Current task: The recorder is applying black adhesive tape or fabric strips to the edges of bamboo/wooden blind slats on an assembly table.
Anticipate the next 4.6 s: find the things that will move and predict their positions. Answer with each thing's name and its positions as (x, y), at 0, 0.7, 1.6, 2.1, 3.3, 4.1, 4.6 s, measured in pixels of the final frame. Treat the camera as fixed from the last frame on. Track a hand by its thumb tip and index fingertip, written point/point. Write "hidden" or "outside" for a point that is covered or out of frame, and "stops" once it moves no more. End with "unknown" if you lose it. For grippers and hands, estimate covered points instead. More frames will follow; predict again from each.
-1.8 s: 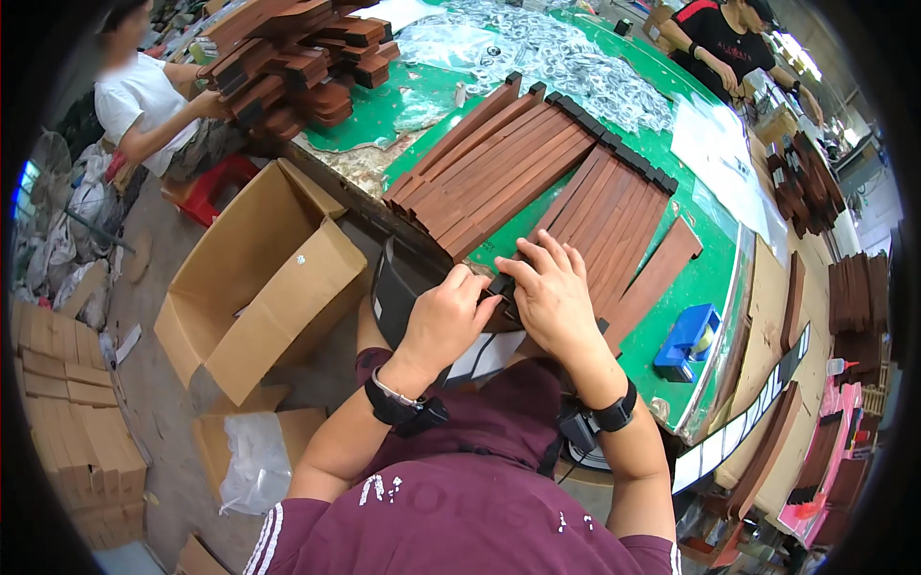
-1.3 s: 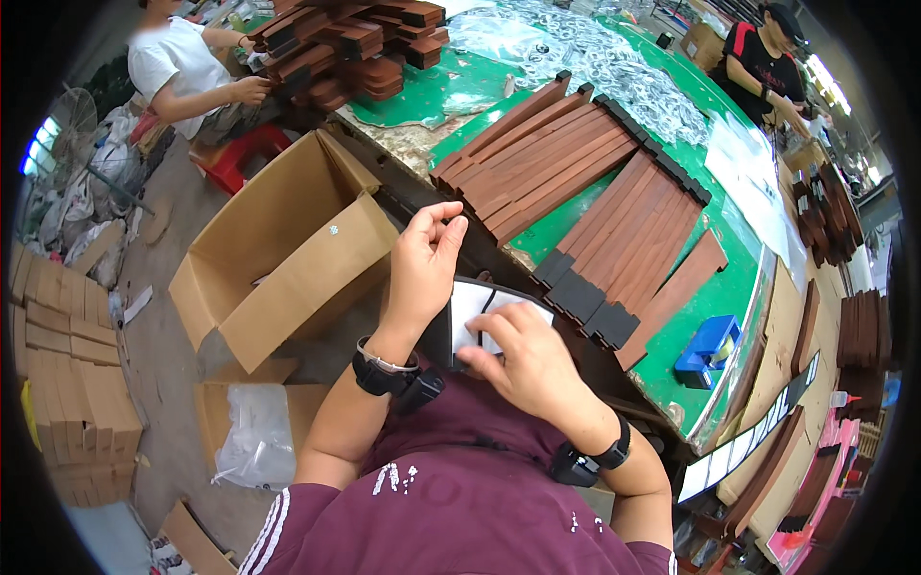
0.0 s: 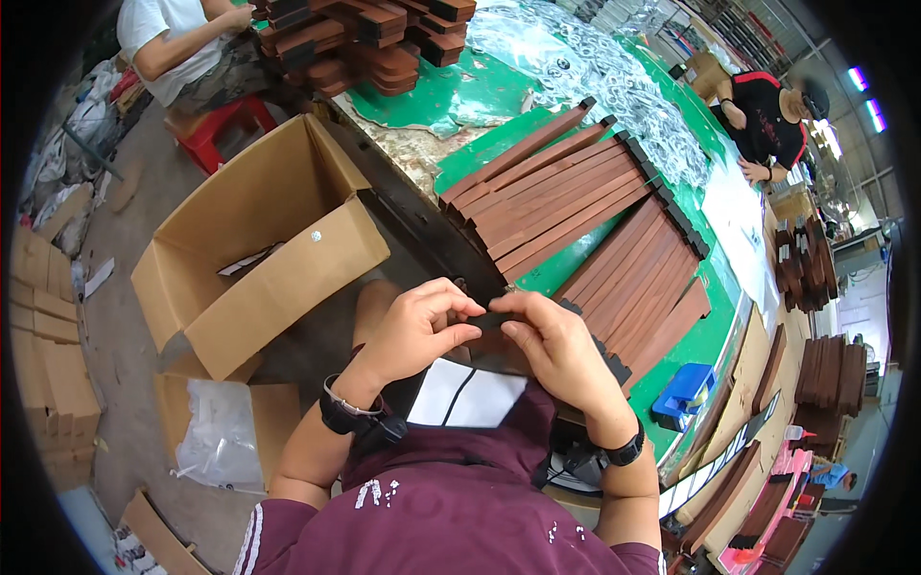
white backing sheet with black tape: (453, 388) (453, 388) (453, 388) (453, 388) (453, 388) (463, 387) (439, 411)
brown wooden slat: (578, 237) (592, 231) (583, 231) (581, 230) (597, 230) stops
black tape piece: (486, 319) (521, 279) (524, 274) (524, 273) (535, 304) (552, 305) (552, 305)
left hand: (476, 332)/(477, 315) (517, 305)/(508, 285) (514, 289)/(504, 275) (512, 287)/(501, 274) (523, 308)/(521, 282) (428, 346)/(436, 341) (437, 359)/(447, 330)
right hand: (509, 324)/(504, 303) (551, 290)/(559, 255) (543, 287)/(553, 251) (543, 290)/(545, 248) (556, 294)/(546, 275) (485, 349)/(480, 326) (442, 381)/(454, 353)

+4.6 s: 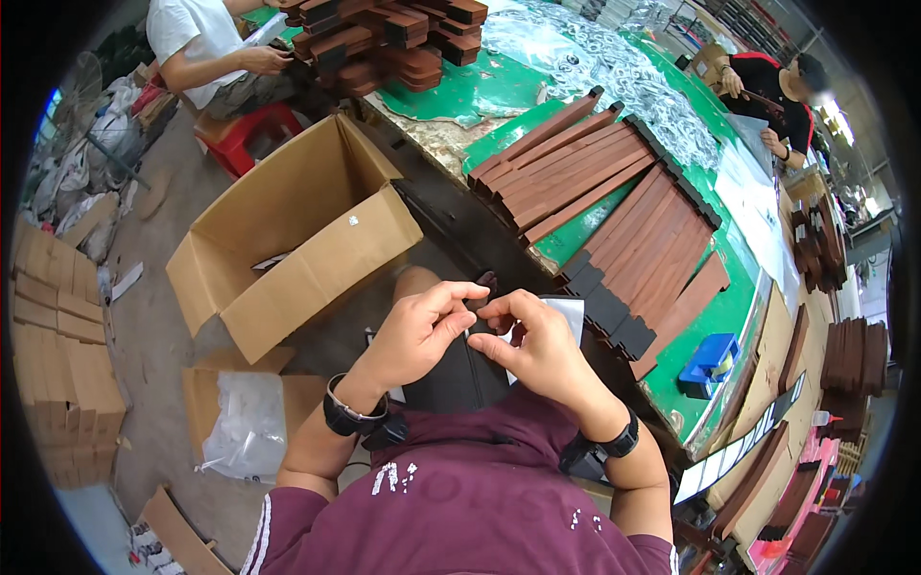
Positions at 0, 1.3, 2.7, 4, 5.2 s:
white backing sheet with black tape: (472, 371) (510, 316) stops
brown wooden slat: (590, 200) (601, 204) (599, 201) (614, 197) (614, 197)
black tape piece: (476, 310) (537, 256) (534, 251) hidden (569, 255)
left hand: (470, 318)/(479, 292) (536, 269)/(526, 254) (536, 267)/(525, 244) (506, 217)/(495, 207) (474, 242)/(469, 223)
right hand: (475, 338)/(486, 314) (572, 256)/(563, 234) (555, 263)/(539, 229) (573, 269)/(569, 249) (492, 298)/(494, 279)

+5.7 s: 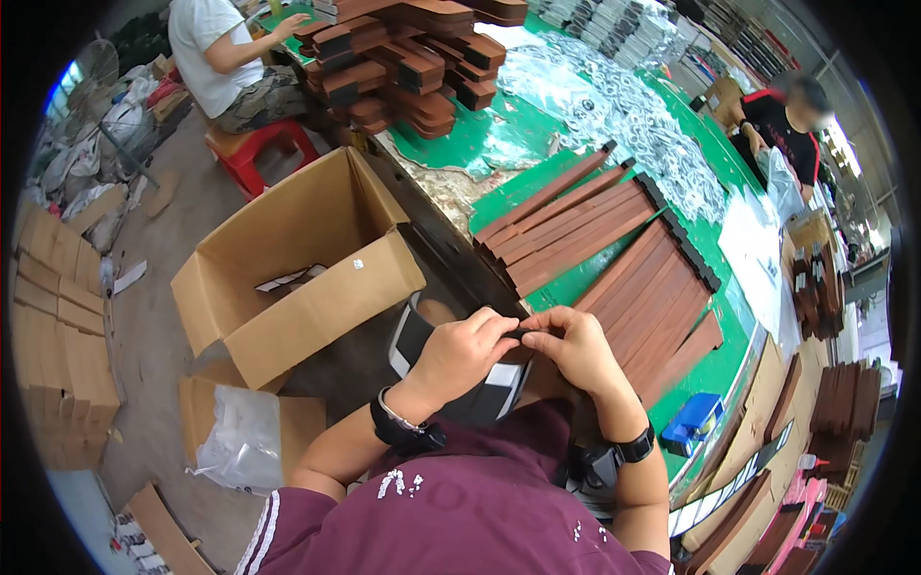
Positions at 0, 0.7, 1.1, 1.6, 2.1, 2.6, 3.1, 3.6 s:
brown wooden slat: (587, 257) (582, 254) (606, 246) stops
black tape piece: (520, 333) (527, 305) (541, 292) (539, 282) (535, 286) (534, 283) (528, 291) (528, 291)
left hand: (512, 346)/(512, 322) (521, 319)/(515, 301) (531, 307)/(523, 295) (526, 297)/(516, 286) (524, 298)/(515, 288) (523, 297)/(513, 289) (525, 301)/(514, 289) (525, 306)/(517, 287)
right hand: (525, 339)/(525, 326) (559, 301)/(562, 272) (555, 305)/(565, 273) (547, 306)/(561, 273) (548, 305)/(561, 273) (544, 303)/(557, 271) (541, 309)/(537, 272) (548, 308)/(542, 274)

